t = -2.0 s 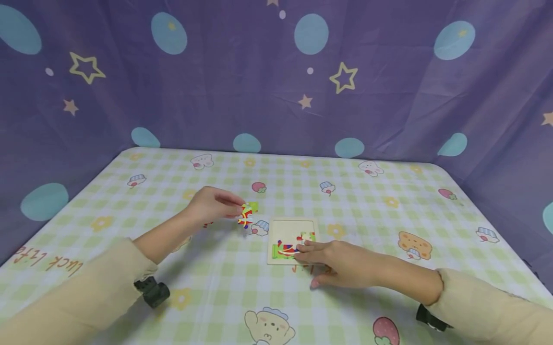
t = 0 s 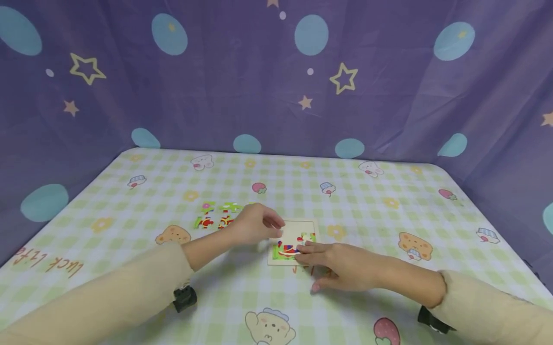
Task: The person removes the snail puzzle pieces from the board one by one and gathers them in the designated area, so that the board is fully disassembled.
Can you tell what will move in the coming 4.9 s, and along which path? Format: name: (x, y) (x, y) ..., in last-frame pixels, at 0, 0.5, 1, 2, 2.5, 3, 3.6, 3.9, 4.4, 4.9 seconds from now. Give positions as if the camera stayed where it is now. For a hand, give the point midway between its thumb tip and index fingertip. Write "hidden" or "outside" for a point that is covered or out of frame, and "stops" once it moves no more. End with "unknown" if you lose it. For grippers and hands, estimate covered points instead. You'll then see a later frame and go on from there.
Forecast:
pale snail face puzzle piece: (307, 238) (308, 238) (307, 236) (283, 220) (254, 226) stops
left hand: (276, 231) (296, 240) (298, 234) (272, 215) (245, 220) (244, 223) (248, 222) (266, 237) (275, 247) (274, 245)

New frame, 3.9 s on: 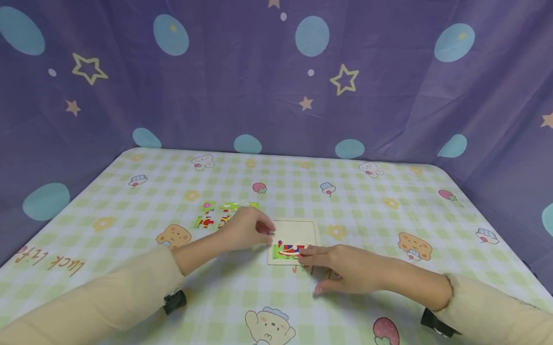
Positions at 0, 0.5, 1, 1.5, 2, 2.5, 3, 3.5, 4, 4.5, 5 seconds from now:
green corner puzzle piece with snail tail: (279, 251) (278, 252) (279, 252) (279, 250) (279, 251) (265, 251) (222, 244) (202, 242) (200, 242) (195, 242) (194, 241)
left hand: (267, 237) (275, 246) (274, 245) (275, 242) (274, 242) (259, 241) (218, 235) (198, 234) (198, 239) (192, 240) (196, 233)

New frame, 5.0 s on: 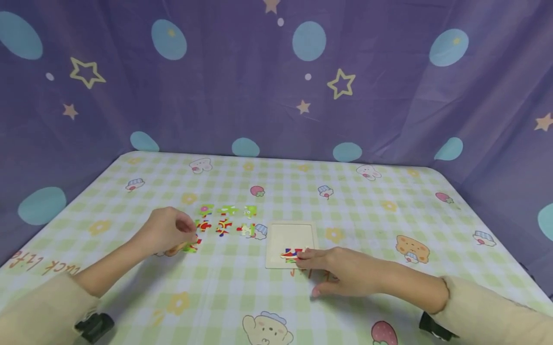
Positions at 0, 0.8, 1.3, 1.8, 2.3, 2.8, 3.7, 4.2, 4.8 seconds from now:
red and blue striped puzzle piece: (290, 254) (290, 254) (293, 255) (295, 254) (295, 253) (288, 259) (223, 246) (217, 244) (217, 245)
left hand: (193, 237) (284, 250) (286, 258) (286, 257) (285, 248) (277, 255) (216, 240) (210, 240) (214, 237)

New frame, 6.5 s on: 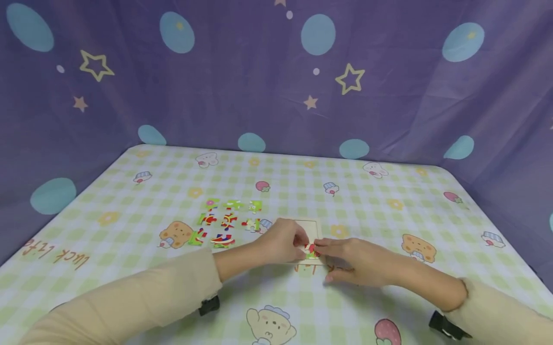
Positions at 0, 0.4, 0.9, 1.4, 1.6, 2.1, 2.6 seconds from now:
green corner puzzle piece with red mushroom: (312, 251) (313, 251) (313, 250) (304, 248) (292, 246) (257, 239) hidden
left hand: (300, 251) (301, 252) (303, 248) (294, 243) (282, 241) (248, 234) unknown
right hand: (312, 264) (313, 252) stops

